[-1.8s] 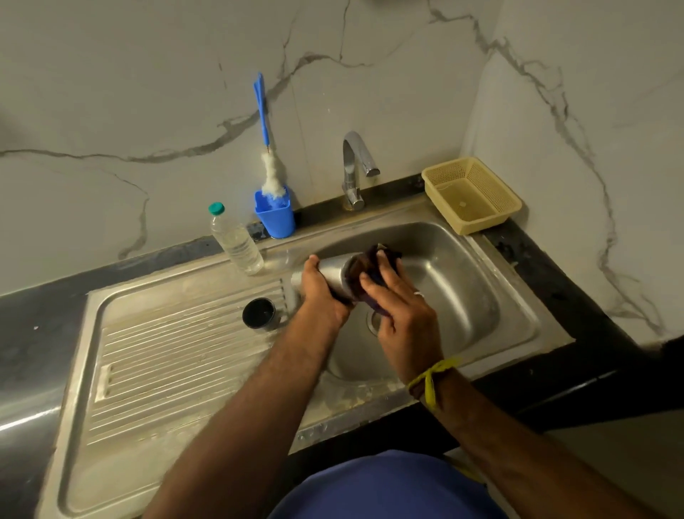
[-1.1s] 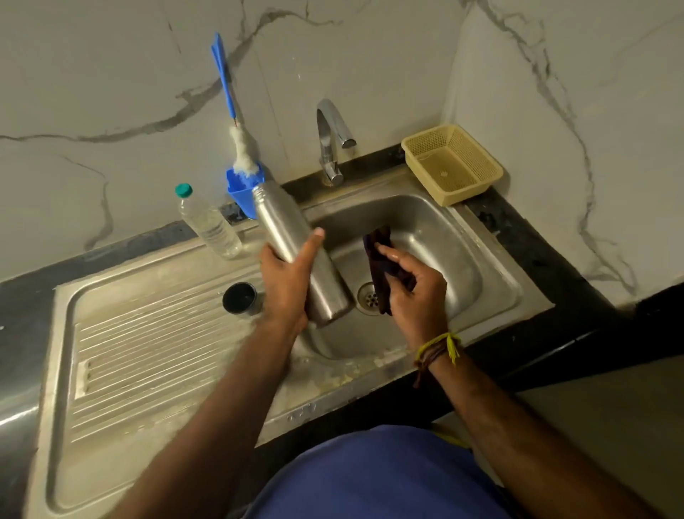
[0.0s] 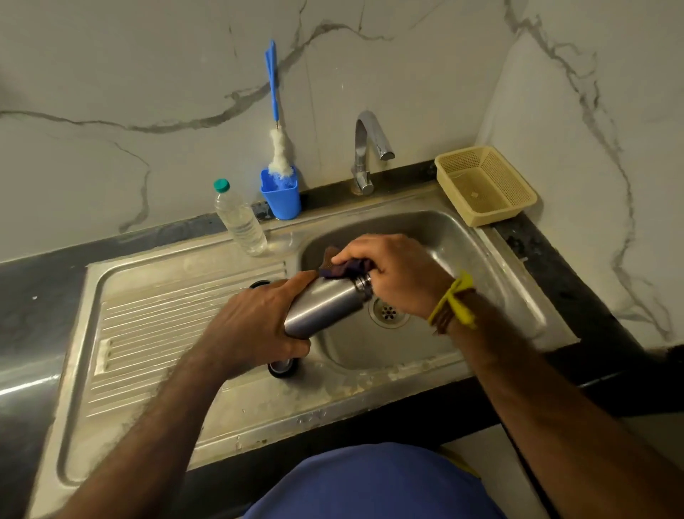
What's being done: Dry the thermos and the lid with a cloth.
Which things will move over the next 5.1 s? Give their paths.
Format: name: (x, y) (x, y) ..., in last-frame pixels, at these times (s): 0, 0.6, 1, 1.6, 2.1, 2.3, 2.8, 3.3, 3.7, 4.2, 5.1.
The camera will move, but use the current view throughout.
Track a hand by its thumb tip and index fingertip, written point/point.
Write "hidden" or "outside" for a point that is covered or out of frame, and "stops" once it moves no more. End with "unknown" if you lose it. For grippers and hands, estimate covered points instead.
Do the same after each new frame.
stainless steel thermos: (310, 311) (300, 314) (319, 301) (168, 319) (176, 331) stops
dark checkered cloth: (347, 266) (345, 247) (369, 257) (349, 309) (352, 331) (347, 334) (326, 322) (354, 331) (315, 304) (332, 302) (320, 300)
black thermos stopper: (282, 366) (282, 366) (282, 366) (282, 366) (282, 366) (282, 366) (282, 366) (289, 356) (303, 323) (308, 313) (299, 306)
left hand: (313, 340)/(320, 265) (323, 333)/(305, 266) (348, 323)/(314, 254) (208, 324)/(159, 311) (210, 342)/(167, 328) (214, 347)/(168, 330) (261, 365)/(218, 346) (307, 365)/(296, 338) (331, 334)/(315, 304) (322, 329)/(306, 291) (319, 323)/(281, 264)
right hand: (367, 270)/(332, 259) (365, 279)/(337, 250) (364, 270)/(377, 233) (348, 304)/(354, 289) (345, 335)/(353, 318) (340, 337)/(348, 320) (321, 325)/(330, 309) (351, 336)/(349, 311) (338, 323)/(314, 287) (352, 321)/(329, 300) (348, 316)/(320, 302)

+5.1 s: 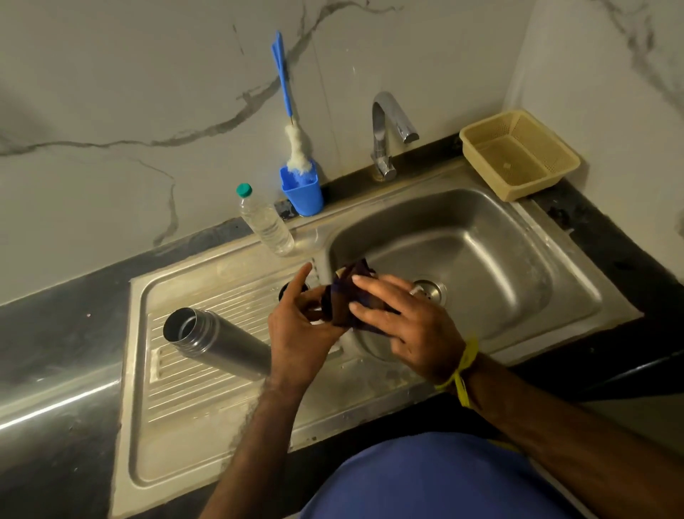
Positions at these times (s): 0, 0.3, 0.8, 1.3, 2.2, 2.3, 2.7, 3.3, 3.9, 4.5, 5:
dark checkered cloth: (356, 297) (371, 291) (366, 283) (359, 283) (395, 302) (392, 300) (368, 287) (359, 282) (373, 277) (383, 306) (398, 309)
black thermos stopper: (335, 305) (346, 302) (352, 298) (349, 299) (357, 275) (354, 280) (337, 287) (338, 288) (352, 282) (327, 345) (334, 351)
left hand: (357, 320)/(312, 264) (363, 317)/(313, 267) (346, 287)/(354, 278) (344, 289)/(354, 283) (361, 290)/(343, 252) (361, 295)/(344, 259) (337, 289)/(326, 278) (331, 289)/(345, 284) (352, 281)/(366, 282) (335, 343)/(317, 319) (315, 301)/(273, 288)
right hand: (387, 311)/(356, 299) (381, 292)/(354, 272) (394, 303)/(367, 269) (398, 290)/(363, 265) (390, 286)/(390, 278) (385, 284)/(386, 276) (383, 294)/(366, 273) (389, 307)/(364, 273) (408, 300)/(378, 269) (396, 309)/(380, 292) (398, 298)/(405, 287)

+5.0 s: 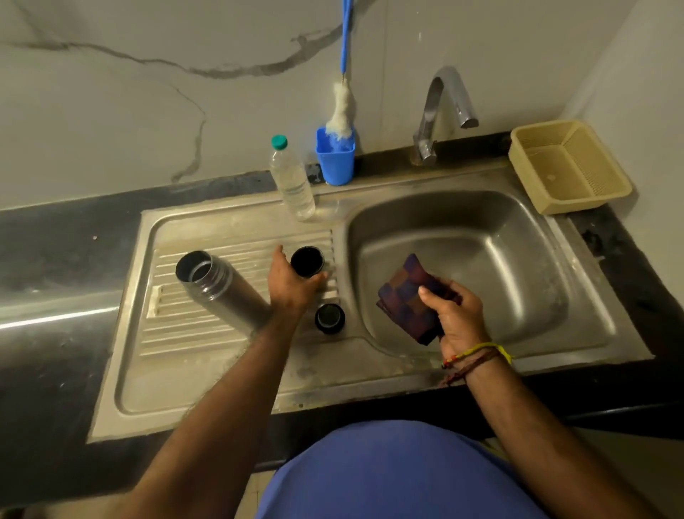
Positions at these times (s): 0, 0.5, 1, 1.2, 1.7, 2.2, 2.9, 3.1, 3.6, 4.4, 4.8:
dark checkered cloth: (411, 300) (434, 267) (409, 295) (410, 293) (423, 308) (431, 303) (425, 307) (425, 308) (429, 315) (412, 279) (414, 266)
steel cup-shaped thermos lid: (308, 263) (382, 266) (379, 279) (389, 268) (421, 284) (437, 280) (422, 291) (428, 287) (420, 304) (416, 284) (416, 283)
left hand: (327, 273)/(286, 251) (390, 298)/(374, 259) (386, 313)/(373, 261) (391, 295)/(373, 255) (402, 242)/(385, 283) (424, 237)/(406, 270) (408, 245)/(402, 280) (402, 250)/(412, 263) (411, 308)/(417, 285) (389, 261)/(404, 278) (387, 264)/(399, 275)
right hand: (415, 289)/(423, 278) (430, 263)/(448, 247) (389, 292)/(395, 273) (386, 289)/(390, 275) (399, 305)/(405, 300) (412, 291)/(416, 284) (409, 301)/(408, 288) (409, 298)/(408, 288) (403, 317)/(412, 308) (435, 309)/(426, 257) (438, 297)/(433, 242)

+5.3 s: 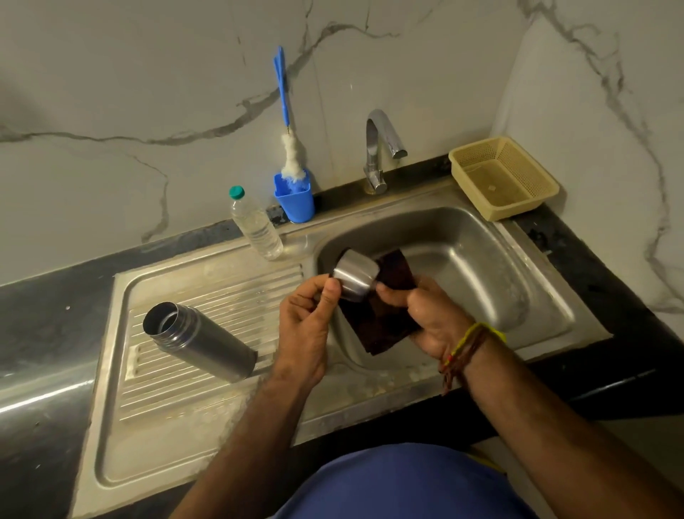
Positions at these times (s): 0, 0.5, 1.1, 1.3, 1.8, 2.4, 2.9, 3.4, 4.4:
dark checkered cloth: (382, 305) (378, 308) (343, 289) (369, 273) (361, 292) (339, 281) (360, 293) (372, 311) (450, 257)
steel cup-shaped thermos lid: (355, 275) (342, 283) (329, 296) (352, 292) (323, 270) (343, 304) (329, 297) (340, 300) (282, 293)
left hand: (337, 278)/(347, 284) (355, 288)/(348, 309) (341, 296)/(348, 295) (336, 291)/(346, 298) (314, 275)/(321, 273) (340, 302)/(352, 297) (320, 302)/(331, 296) (337, 310)/(351, 308) (328, 264)/(313, 255)
right hand: (374, 290)/(366, 281) (368, 296)/(374, 291) (369, 304)/(344, 273) (384, 289)/(372, 257) (388, 309)/(367, 274) (361, 293)/(338, 264) (360, 290)/(357, 272) (363, 296)/(366, 294) (449, 252)/(452, 245)

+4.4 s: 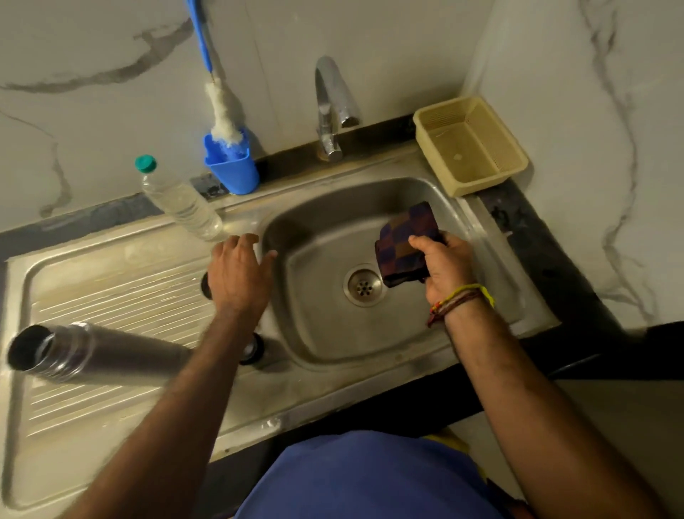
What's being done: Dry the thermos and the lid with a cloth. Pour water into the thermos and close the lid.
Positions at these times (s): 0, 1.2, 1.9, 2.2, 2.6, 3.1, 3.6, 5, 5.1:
stainless steel thermos: (107, 356) (107, 356) (107, 356) (108, 355) (171, 324) (169, 362) (210, 331) (190, 372) (184, 377)
dark checkered cloth: (407, 245) (463, 154) stops
black thermos stopper: (251, 349) hidden (242, 355) (254, 349) (344, 296) (326, 310) (346, 283) (247, 302) (232, 316)
left hand: (271, 252)/(253, 239) (268, 282)/(254, 266) (157, 370)/(78, 385) (156, 348)/(94, 341) (211, 342)/(170, 292) (212, 361)/(209, 309) (248, 339)/(244, 283) (226, 387)/(186, 331) (224, 386)/(183, 335)
right hand: (407, 239)/(410, 232) (405, 218)/(400, 212) (236, 385)/(235, 323) (246, 346)/(256, 334) (356, 270)/(336, 282) (296, 312)/(325, 296) (331, 291)/(352, 261) (296, 265)/(242, 277) (283, 276)/(229, 291)

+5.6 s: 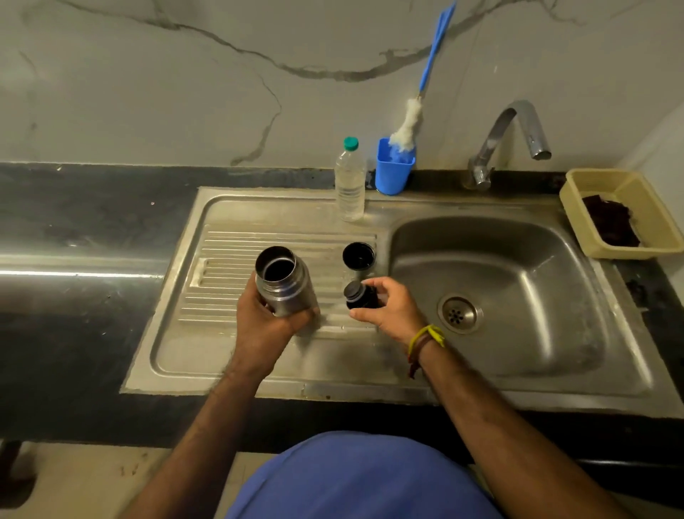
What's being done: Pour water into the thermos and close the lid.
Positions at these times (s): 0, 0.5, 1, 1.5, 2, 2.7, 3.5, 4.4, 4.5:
stainless steel thermos: (289, 291) (277, 298) stops
black thermos stopper: (360, 296) (318, 287) (316, 290) (316, 290) (316, 290) (316, 290) (316, 290) (316, 290) hidden
clear plastic water bottle: (351, 183) (351, 183) (351, 183) (350, 188) (405, 225) (367, 340) (325, 351) (254, 353) (250, 347)
teal bottle cap: (351, 143) (351, 143) (351, 143) (351, 148) (432, 181) (382, 311) (377, 313) (357, 361) (357, 361)
left hand: (318, 315)/(290, 275) (305, 317)/(277, 279) (309, 318)/(263, 267) (292, 305)/(214, 244) (369, 288)/(315, 228) (385, 363)/(375, 321) (349, 374)/(331, 334) (281, 369)/(256, 337) (277, 364)/(251, 333)
right hand: (349, 316)/(361, 289) (308, 306)/(323, 279) (361, 207)/(382, 184) (344, 154)/(350, 144) (403, 186)/(418, 173) (364, 330)/(363, 298) (365, 328)/(372, 309) (262, 326)/(280, 261) (259, 317)/(276, 265)

